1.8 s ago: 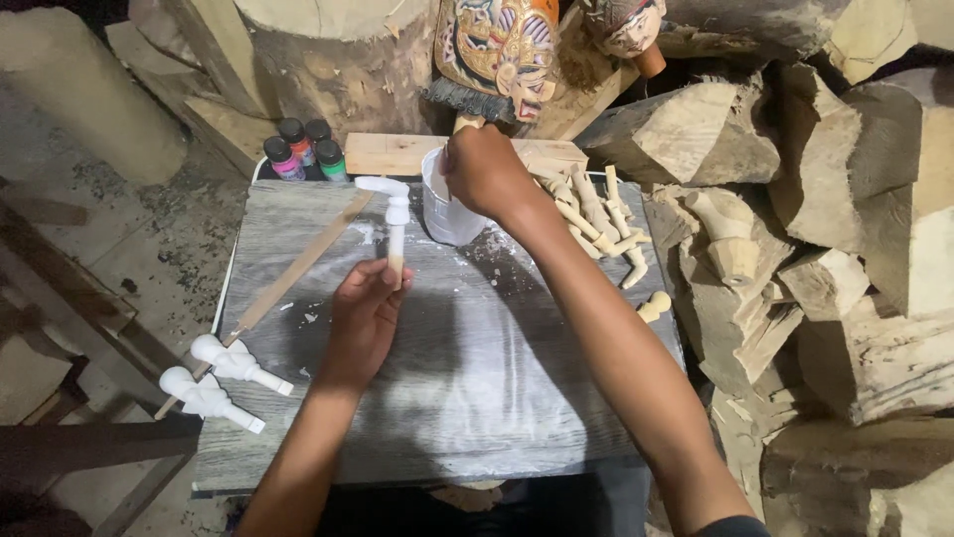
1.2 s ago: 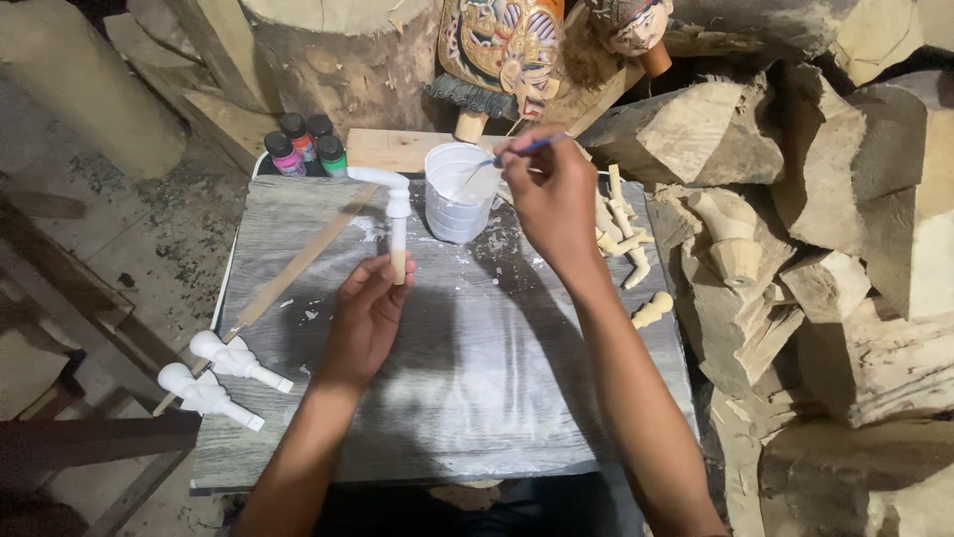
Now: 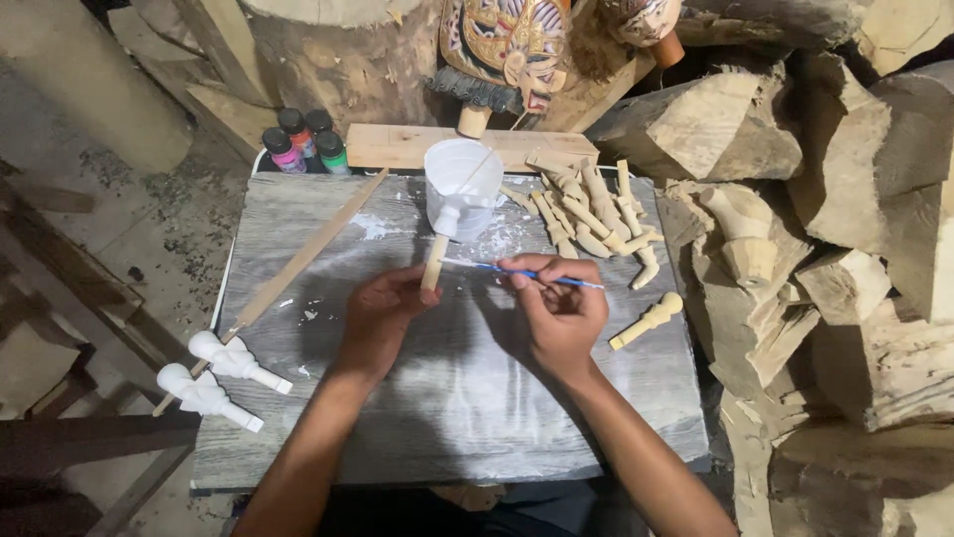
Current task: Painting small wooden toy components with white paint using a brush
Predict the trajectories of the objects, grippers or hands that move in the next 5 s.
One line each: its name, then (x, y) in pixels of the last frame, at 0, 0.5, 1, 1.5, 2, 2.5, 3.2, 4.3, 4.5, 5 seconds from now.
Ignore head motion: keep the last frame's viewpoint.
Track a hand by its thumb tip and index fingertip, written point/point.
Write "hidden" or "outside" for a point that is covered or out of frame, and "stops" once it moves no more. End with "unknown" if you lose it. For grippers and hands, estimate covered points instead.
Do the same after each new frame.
partly white-painted wooden puppet limb: (441, 243) (459, 253) stops
thin blue paintbrush: (523, 273) (537, 298) (538, 302) (524, 311) (520, 314) (523, 313) (520, 319) (515, 326) (524, 311) (518, 328)
left hand: (433, 293)/(428, 273) (443, 301)/(435, 278) (444, 305)/(437, 280) (443, 301)/(437, 280) (439, 300)/(436, 280) (438, 298)/(437, 280) (439, 302)/(437, 283) (446, 306)/(436, 285) stops
right hand: (518, 278)/(548, 274) (522, 299)/(553, 308) (524, 301)/(550, 313) (509, 311)/(532, 322) (498, 312)/(518, 324) (508, 314)/(523, 327) (499, 316)/(518, 334) (500, 321)/(512, 336) (512, 310)/(518, 325) (505, 320)/(510, 340)

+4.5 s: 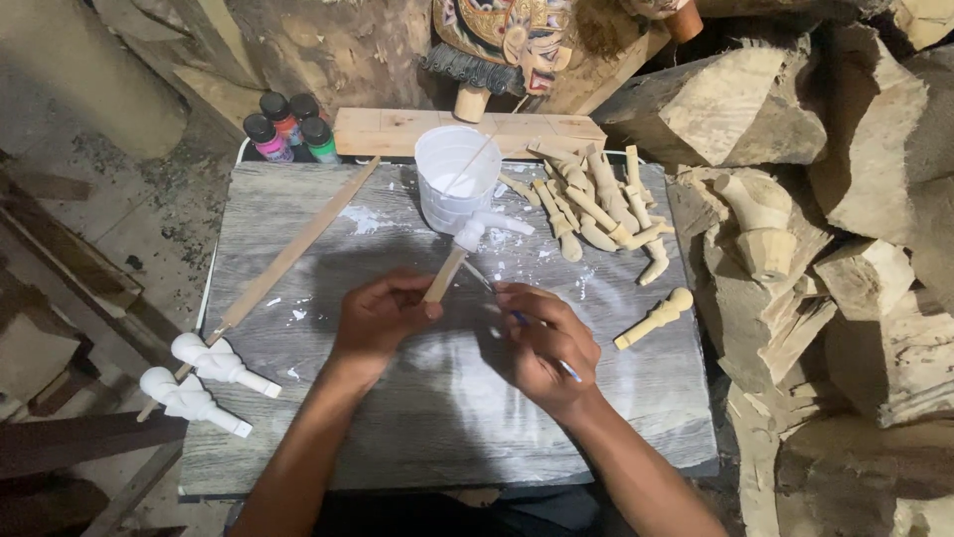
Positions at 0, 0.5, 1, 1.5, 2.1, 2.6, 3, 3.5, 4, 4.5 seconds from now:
thin blue paintbrush: (520, 319) (513, 338) (511, 322) (516, 320) (519, 319) (510, 343) stops
right hand: (507, 318)/(514, 333) (499, 329)/(505, 350) (509, 323)/(497, 339) (509, 318)/(503, 337) (504, 322)/(500, 337) (497, 333)/(494, 360) stops

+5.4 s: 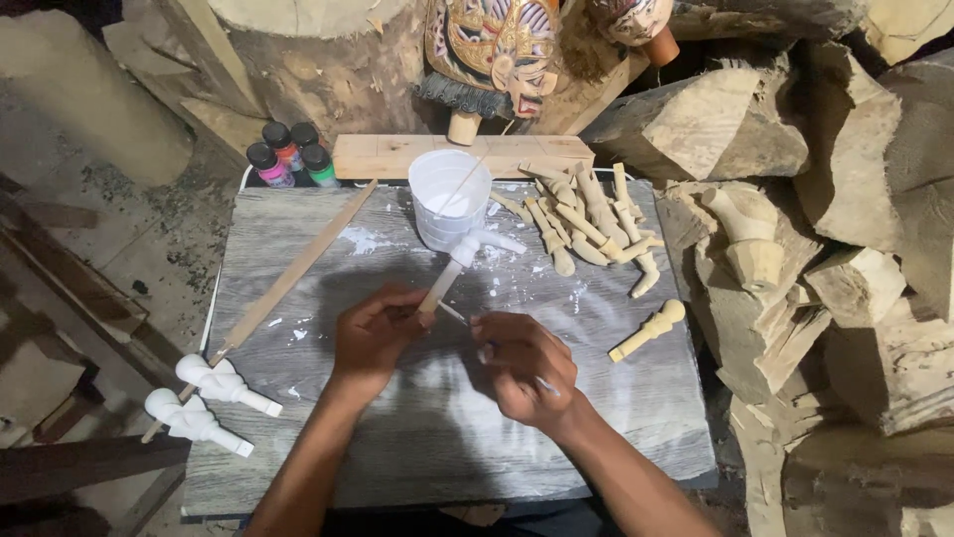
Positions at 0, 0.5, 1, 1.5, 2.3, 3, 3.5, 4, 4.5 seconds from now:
right hand: (492, 349)/(481, 361) (485, 342)/(480, 359) (481, 348)/(479, 373) (494, 343)/(484, 362) (472, 357)/(471, 380) (489, 339)/(485, 361) (485, 333)/(481, 356) stops

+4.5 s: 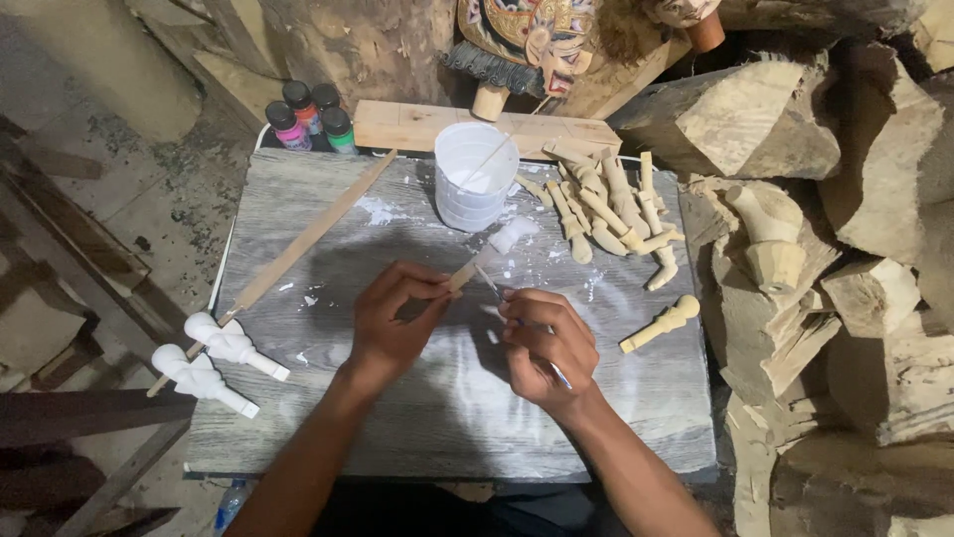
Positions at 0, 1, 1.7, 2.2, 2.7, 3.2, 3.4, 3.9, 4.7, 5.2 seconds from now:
thin blue paintbrush: (523, 327) (523, 328) (521, 325) (514, 331) (521, 329) (505, 345) (521, 328) (521, 329) (518, 335) (512, 341)
right hand: (508, 315)/(502, 338) (512, 324)/(505, 343) (513, 323)/(499, 342) (505, 325)/(494, 348) (516, 325)/(504, 338) (494, 336)/(485, 359) (512, 329)/(500, 344) (508, 325)/(499, 346) (507, 328)/(499, 351) (505, 332)/(496, 357)

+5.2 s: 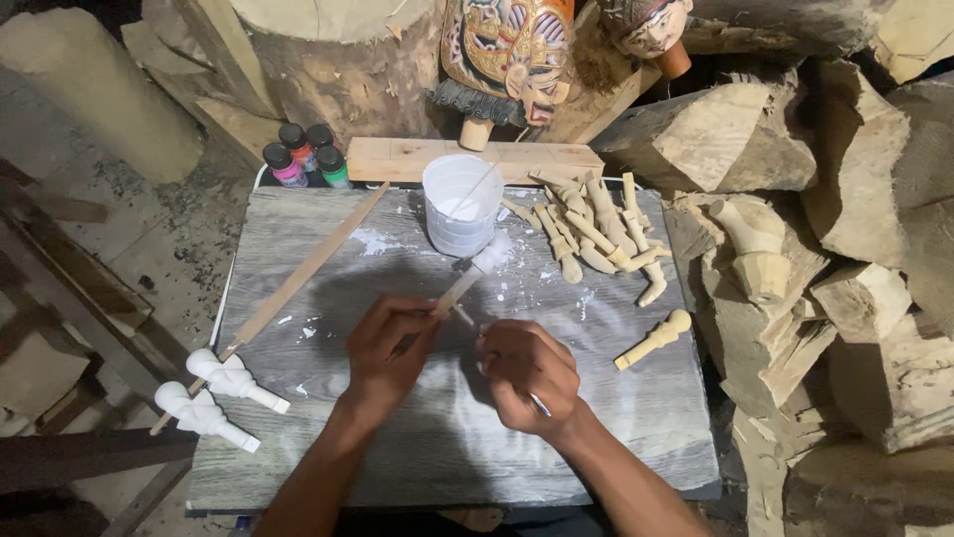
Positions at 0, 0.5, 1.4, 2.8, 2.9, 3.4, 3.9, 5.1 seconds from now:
thin blue paintbrush: (501, 359) (513, 346) (508, 354) (516, 350) (504, 363) (515, 351) (518, 347) (509, 355)
left hand: (439, 315)/(442, 319) (439, 315)/(440, 322) (437, 316)/(440, 328) (446, 318)/(437, 318) (440, 313)/(429, 311) (440, 316)/(430, 322) (436, 313)/(421, 318) (429, 317)/(414, 320)
right hand: (493, 351)/(486, 376) (504, 346)/(494, 364) (496, 347)/(489, 373) (510, 349)/(496, 368) (496, 364)/(486, 382) (510, 348)/(493, 367) (514, 349)/(501, 367) (505, 364)/(493, 375)

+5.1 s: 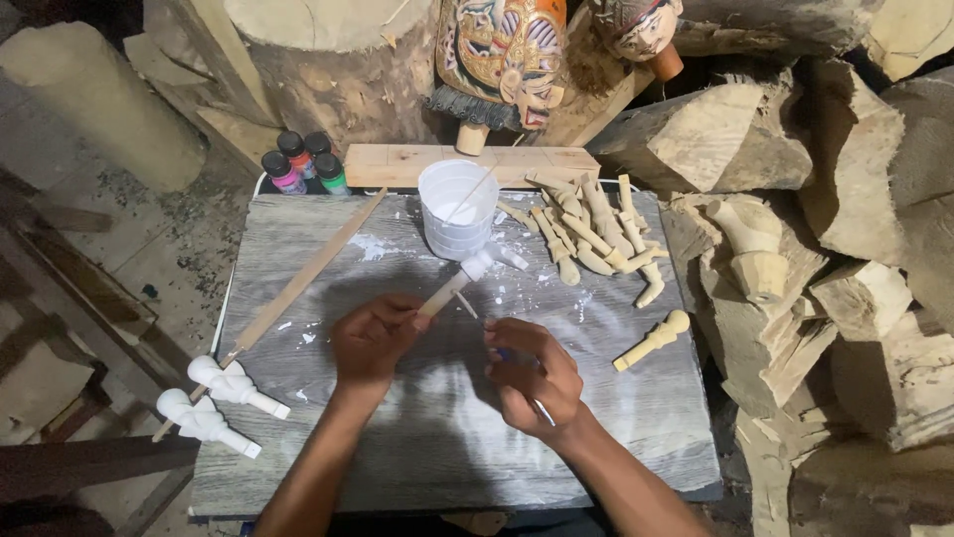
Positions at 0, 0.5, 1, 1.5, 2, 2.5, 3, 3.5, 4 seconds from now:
partly white-painted wooden puppet limb: (461, 279) (460, 279) (462, 279) (463, 280) (462, 281) (455, 281) (448, 278) (423, 264) (408, 257)
thin blue paintbrush: (504, 355) (503, 355) (509, 346) (509, 349) (511, 353) (513, 356) (505, 363) (521, 336) (552, 255)
left hand: (426, 319)/(411, 322) (421, 318)/(413, 308) (426, 319)/(421, 314) (437, 325)/(430, 317) (443, 328)/(431, 326) (443, 329)/(433, 323) (442, 331)/(431, 328) (426, 313)/(414, 309) (417, 307)/(408, 299)
right hand: (499, 363)/(488, 375) (499, 362)/(486, 373) (502, 350)/(492, 365) (506, 360)/(490, 367) (508, 360)/(493, 370) (504, 360)/(495, 374) (505, 372)/(494, 375) (507, 329)/(521, 342) (523, 249)/(539, 237)

